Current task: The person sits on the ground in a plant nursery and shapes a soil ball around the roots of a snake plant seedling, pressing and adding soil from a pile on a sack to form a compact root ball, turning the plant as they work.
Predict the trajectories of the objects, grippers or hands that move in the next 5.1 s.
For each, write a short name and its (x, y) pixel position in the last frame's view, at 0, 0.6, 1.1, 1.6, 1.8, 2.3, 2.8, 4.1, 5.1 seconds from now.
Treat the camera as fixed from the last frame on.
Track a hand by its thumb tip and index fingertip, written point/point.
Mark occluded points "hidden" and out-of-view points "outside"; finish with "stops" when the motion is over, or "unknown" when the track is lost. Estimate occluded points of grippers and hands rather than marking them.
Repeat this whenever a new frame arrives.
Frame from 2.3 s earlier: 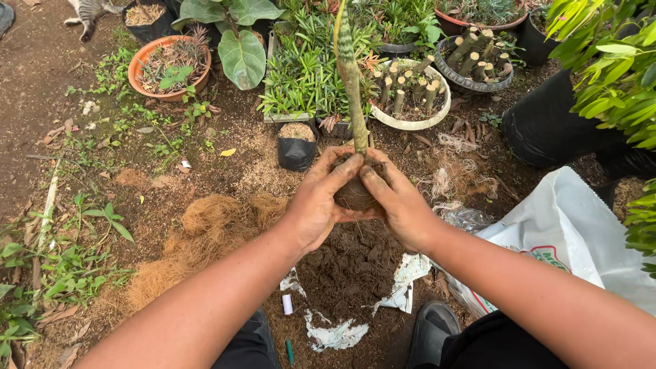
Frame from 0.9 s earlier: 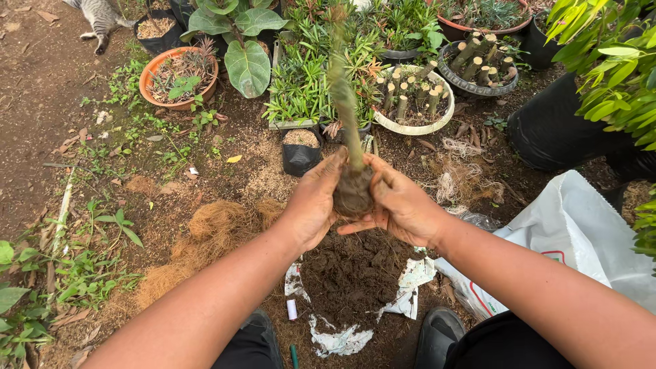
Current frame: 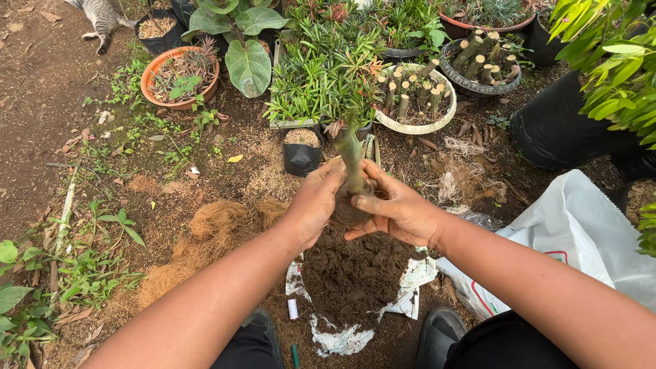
snake plant seedling with soil root ball: (353, 198) (350, 191) (353, 200) (353, 192) (357, 192) (360, 196) (354, 194) (349, 188) (351, 184)
left hand: (344, 160)/(362, 161) (332, 161)/(353, 168) (336, 170)/(360, 176) (334, 165)/(356, 176) (345, 161)/(367, 169) (349, 174)/(372, 171) (331, 158)/(360, 172) (333, 155)/(357, 157) (330, 151)/(357, 165)
right hand: (358, 200)/(349, 157) (343, 197)/(338, 165) (365, 172)/(338, 174) (378, 163)/(343, 185) (371, 171)/(345, 178) (382, 164)/(350, 173) (375, 181)/(336, 167) (368, 178)/(347, 163) (369, 165)/(344, 172)

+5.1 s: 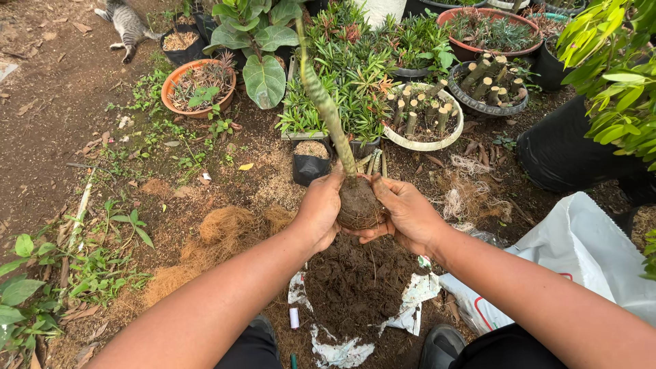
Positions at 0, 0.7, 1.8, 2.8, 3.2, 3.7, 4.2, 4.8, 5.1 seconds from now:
snake plant seedling with soil root ball: (358, 196) (356, 194) (356, 195) (349, 178) (351, 179) (349, 181) (366, 200) (365, 198) (351, 195)
small clump of wet soil: hidden hidden hidden (402, 224) (398, 209) (404, 196) (387, 194) (391, 186) (383, 179)
left hand: (339, 163)/(364, 177) (338, 163)/(364, 173) (374, 227)/(368, 175) (369, 200)/(354, 166) (351, 186)/(349, 160) (355, 191)/(350, 164) (367, 184)/(371, 177) (359, 190)/(369, 177) (345, 178)/(359, 170)
right hand: (375, 178)/(351, 184) (369, 201)/(351, 183) (382, 266)/(371, 267) (399, 248)/(391, 222) (392, 233)/(404, 208) (391, 220)/(399, 196) (384, 211)/(386, 180) (412, 176)/(391, 166) (393, 182)/(386, 166)

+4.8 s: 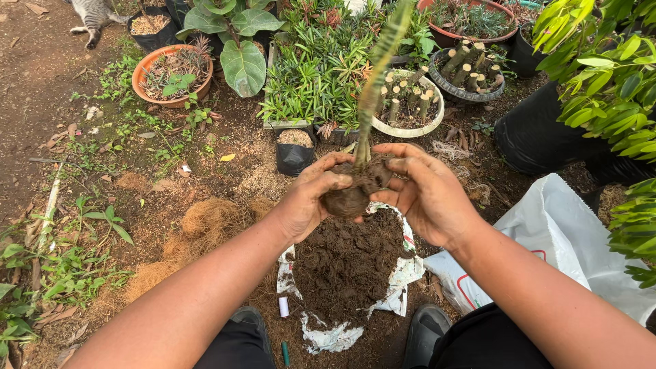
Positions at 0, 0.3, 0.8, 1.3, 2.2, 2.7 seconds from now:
snake plant seedling with soil root ball: (352, 184) (338, 182) (345, 184) (349, 195) (363, 200) (360, 214)
left hand: (346, 176)/(355, 164) (331, 165)/(345, 157) (355, 200)/(350, 173) (359, 209)/(364, 189) (374, 206)/(372, 189) (374, 222)/(378, 211)
right hand: (398, 162)/(377, 152) (379, 168)/(372, 152) (373, 199)/(371, 165) (376, 205)/(376, 184) (394, 205)/(389, 192) (429, 198)/(435, 188)

